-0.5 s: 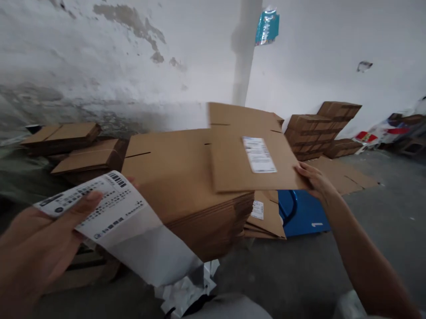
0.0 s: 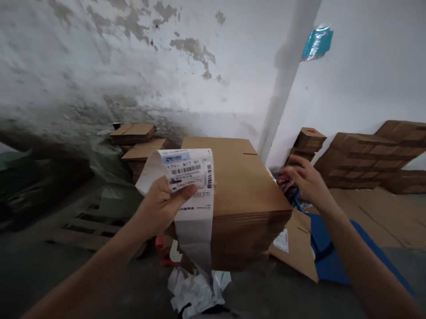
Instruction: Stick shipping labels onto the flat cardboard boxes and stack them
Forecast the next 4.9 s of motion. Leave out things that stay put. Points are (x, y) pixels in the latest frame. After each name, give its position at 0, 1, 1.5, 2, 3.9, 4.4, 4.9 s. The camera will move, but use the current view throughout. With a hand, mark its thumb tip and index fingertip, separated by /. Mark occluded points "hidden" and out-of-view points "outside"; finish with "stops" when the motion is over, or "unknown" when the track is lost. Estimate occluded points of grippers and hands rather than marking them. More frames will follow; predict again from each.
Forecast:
strip of shipping labels: (190, 195) (157, 218) (185, 210) (184, 187) hidden hidden (191, 195)
flat cardboard box: (233, 175) (233, 175) (244, 211) (262, 269) hidden hidden hidden
flat cardboard box: hidden hidden (199, 170) (199, 170) (309, 220) (303, 230) (283, 260)
white shipping label: (190, 179) (224, 178) (235, 205) (258, 262) hidden hidden hidden
white shipping label: hidden hidden hidden (185, 157) (313, 232) (302, 235) (288, 240)
left hand: (203, 186)/(207, 176) (158, 179)/(165, 182) (179, 173)/(189, 175) (192, 168)/(192, 150) unknown
right hand: (269, 172)/(269, 169) (222, 156)/(223, 147) unknown

